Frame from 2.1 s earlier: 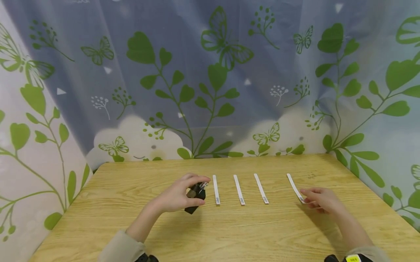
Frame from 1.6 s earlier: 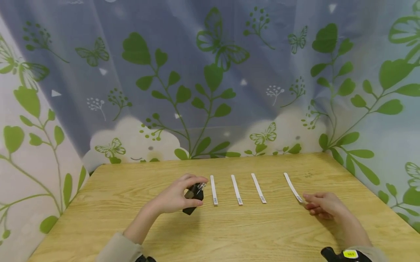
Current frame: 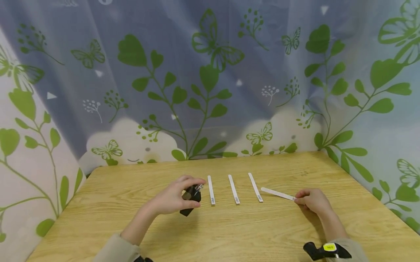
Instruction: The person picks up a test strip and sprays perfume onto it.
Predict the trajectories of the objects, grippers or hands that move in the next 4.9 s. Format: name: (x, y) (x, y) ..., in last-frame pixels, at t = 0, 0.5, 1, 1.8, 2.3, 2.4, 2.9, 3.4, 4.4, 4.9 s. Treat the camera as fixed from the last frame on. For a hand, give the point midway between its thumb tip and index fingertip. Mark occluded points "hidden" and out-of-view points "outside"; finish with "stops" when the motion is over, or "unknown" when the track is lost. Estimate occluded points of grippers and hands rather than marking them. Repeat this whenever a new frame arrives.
black perfume bottle: (190, 199) (190, 199) (188, 199) (188, 200) (190, 199) (191, 197) (189, 193) (188, 193) (184, 190) (183, 191)
white paper test strip: (279, 194) (281, 188) (275, 180) (254, 173) (236, 186) (234, 188) (227, 193) stops
left hand: (204, 190) (203, 189) (201, 189) (202, 189) (202, 187) (202, 186) (200, 182) (199, 183) (196, 181) (195, 181)
right hand: (291, 196) (290, 194) (280, 188) (259, 184) (245, 195) (242, 198) (235, 203) stops

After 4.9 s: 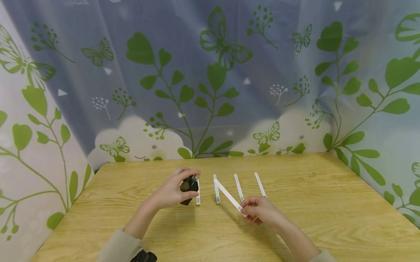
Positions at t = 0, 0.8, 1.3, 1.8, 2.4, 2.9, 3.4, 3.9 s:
black perfume bottle: (189, 189) (190, 189) (189, 190) (189, 190) (187, 189) (183, 188) (178, 191) (171, 199)
white paper test strip: (231, 195) (234, 193) (247, 186) (266, 179) (284, 182) (283, 185) stops
left hand: (201, 180) (202, 180) (201, 181) (200, 181) (199, 179) (194, 178) (187, 181) (180, 189)

